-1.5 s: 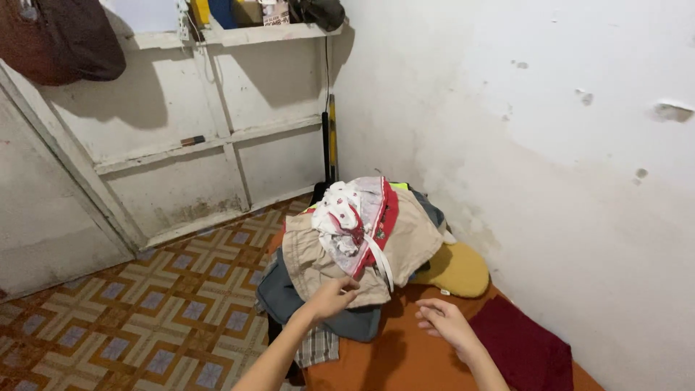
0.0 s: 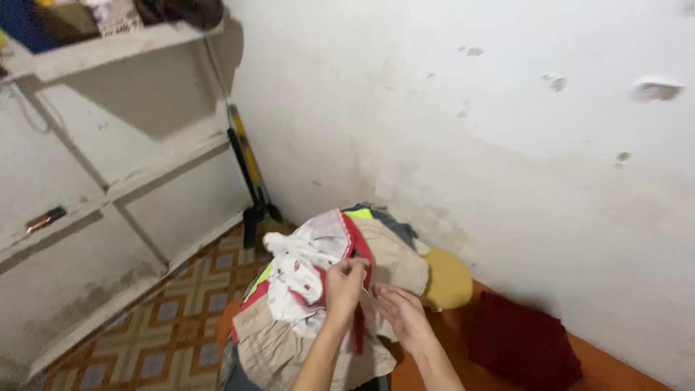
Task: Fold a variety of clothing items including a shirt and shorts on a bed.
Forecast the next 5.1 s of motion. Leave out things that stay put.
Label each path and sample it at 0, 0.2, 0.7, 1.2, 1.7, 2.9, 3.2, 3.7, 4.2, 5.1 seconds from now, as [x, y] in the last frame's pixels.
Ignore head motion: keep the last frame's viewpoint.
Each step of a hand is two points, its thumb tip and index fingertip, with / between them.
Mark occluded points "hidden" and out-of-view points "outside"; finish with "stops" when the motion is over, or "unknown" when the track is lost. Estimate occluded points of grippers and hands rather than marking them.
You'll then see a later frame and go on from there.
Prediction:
white floral top with red trim: [317, 274] [319, 282] [379, 306] [543, 354] outside hidden outside outside outside outside
left hand: [360, 263]/[366, 265] [364, 243]/[371, 252] [492, 220]/[504, 228] [561, 238]/[560, 242] outside outside outside outside outside outside
right hand: [386, 291]/[379, 286] [407, 282]/[396, 274] [457, 293]/[445, 285] [685, 236]/[649, 222] outside unknown

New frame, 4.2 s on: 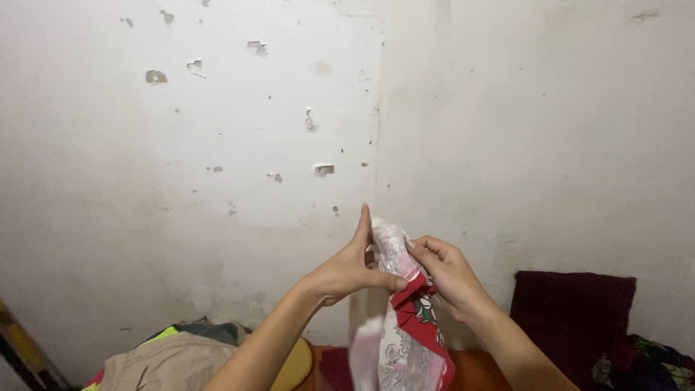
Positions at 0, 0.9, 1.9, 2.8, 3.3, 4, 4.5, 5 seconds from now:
white floral top with red trim: [407, 326] [389, 336] [378, 319] [434, 331] [414, 347] [351, 357] [379, 349] [372, 365]
left hand: [401, 279]/[359, 218] [404, 315]/[383, 261] [375, 256]/[395, 264] [419, 355]/[416, 325] [336, 345]/[348, 330] [366, 294]/[380, 290] [325, 344]/[346, 345] [332, 357]/[328, 357]
right hand: [414, 244]/[405, 256] [424, 242]/[407, 252] [387, 312]/[392, 285] [444, 259]/[422, 265] [496, 322]/[507, 330] [376, 339]/[363, 327] [444, 302]/[436, 288] [475, 318]/[476, 310]

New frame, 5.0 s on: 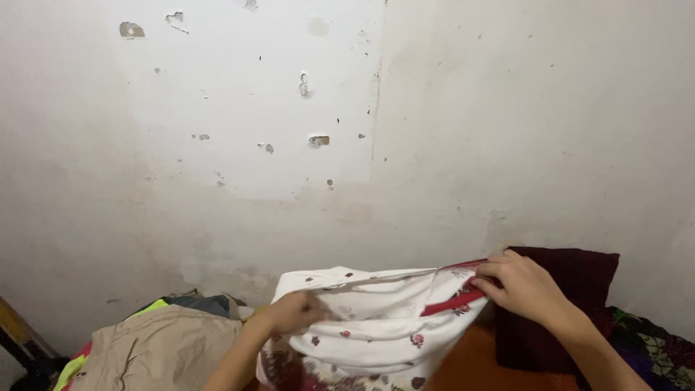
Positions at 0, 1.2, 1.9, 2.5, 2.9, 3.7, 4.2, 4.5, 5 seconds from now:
white floral top with red trim: [369, 328] [451, 357] [435, 368] [419, 344] [408, 340] [433, 355] [445, 311] [433, 317] [420, 386]
left hand: [329, 320]/[325, 319] [376, 356]/[366, 348] [378, 320]/[383, 336] [337, 245]/[344, 251] [334, 247]/[338, 254] [352, 268]/[355, 261] [389, 246]/[390, 241] [381, 287]/[384, 283] outside
right hand: [475, 284]/[475, 277] [524, 257]/[521, 279] [533, 261]/[535, 286] [525, 310]/[531, 321] [521, 285]/[518, 295] [525, 304]/[521, 311] [515, 269]/[512, 265] [518, 321]/[514, 317] outside

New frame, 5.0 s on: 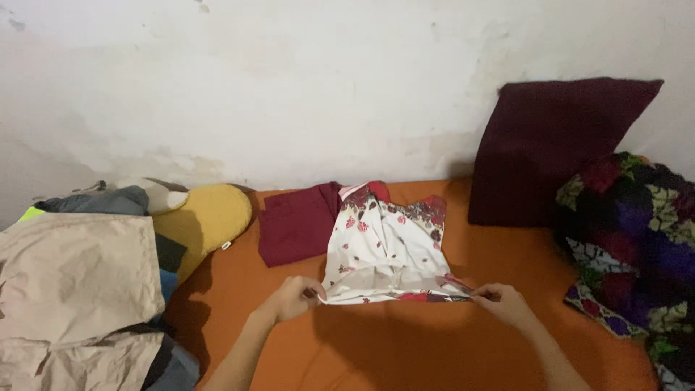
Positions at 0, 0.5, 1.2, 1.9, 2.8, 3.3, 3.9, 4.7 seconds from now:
white floral top with red trim: [387, 248] [380, 299] [383, 311] [386, 303] [393, 288] [395, 290] [390, 293] [383, 304]
left hand: [318, 300]/[323, 296] [303, 390]/[309, 386] [321, 361]/[315, 358] [330, 263]/[322, 255] [335, 231]/[337, 230] [344, 241]/[333, 231] [349, 259]/[346, 239] [376, 294]/[367, 268]
right hand: [474, 298]/[473, 296] [475, 372]/[474, 366] [449, 352]/[455, 342] [440, 278]/[444, 273] [445, 243]/[443, 239] [464, 235]/[469, 236] [436, 265]/[443, 252] [442, 301]/[454, 288]

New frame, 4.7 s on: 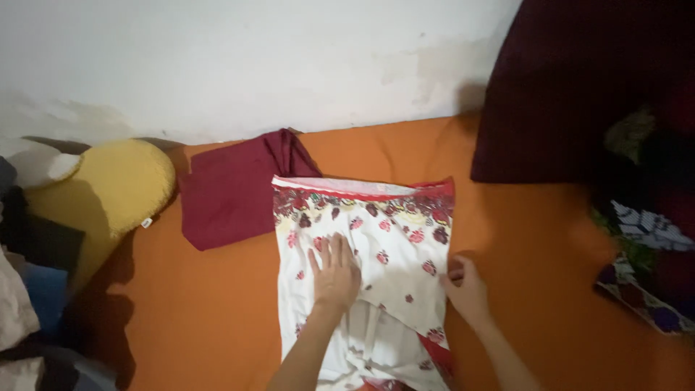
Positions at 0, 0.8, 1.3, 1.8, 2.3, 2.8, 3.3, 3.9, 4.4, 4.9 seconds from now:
white floral top with red trim: [365, 285] [359, 287] [359, 293] [346, 283] [345, 289] [352, 295] [346, 299] [353, 292] [370, 283] [363, 286]
left hand: [355, 274]/[343, 241] [455, 290]/[448, 258] [413, 268]/[426, 241] [349, 281]/[350, 257] [342, 290]/[362, 263] [345, 295]/[354, 266] [297, 311]/[268, 287] [310, 331]/[299, 321] [368, 339]/[359, 327] [339, 367]/[329, 340]
right hand: [441, 277]/[457, 259] [427, 343]/[432, 326] [408, 350]/[411, 305] [381, 300]/[387, 294] [399, 205]/[406, 202] [353, 232]/[363, 210] [306, 225]/[297, 203] [309, 202]/[309, 194] [368, 196]/[372, 181] [356, 258]/[351, 237]

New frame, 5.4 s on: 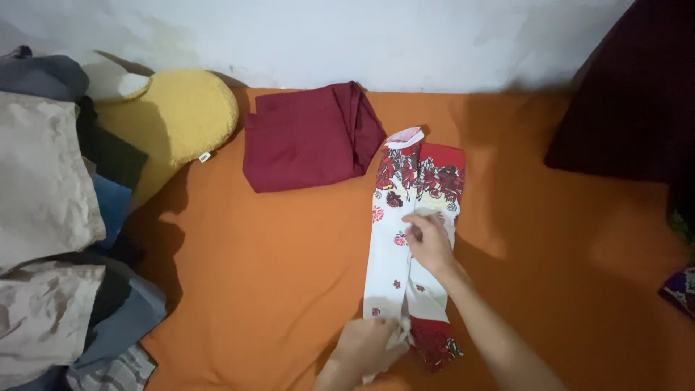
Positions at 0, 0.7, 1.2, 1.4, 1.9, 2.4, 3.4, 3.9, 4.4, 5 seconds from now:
white floral top with red trim: [413, 250] [414, 250] [413, 245] [413, 244] [416, 247] [414, 262] [401, 304] [409, 308] stops
left hand: [404, 349]/[391, 332] [404, 245]/[405, 187] [405, 251]/[411, 192] [402, 253]/[404, 198] [415, 251]/[393, 182] [402, 199]/[406, 191] [353, 356]/[375, 312] [370, 330]/[364, 297] [375, 313]/[372, 291] [358, 352]/[363, 343]
right hand: [408, 231]/[405, 221] [401, 157]/[402, 142] [437, 129]/[441, 127] [406, 188]/[402, 171] [444, 179]/[453, 155] [456, 192]/[455, 186] [435, 376]/[427, 346] [406, 354]/[420, 331] [411, 329]/[417, 324] [442, 355]/[450, 344]

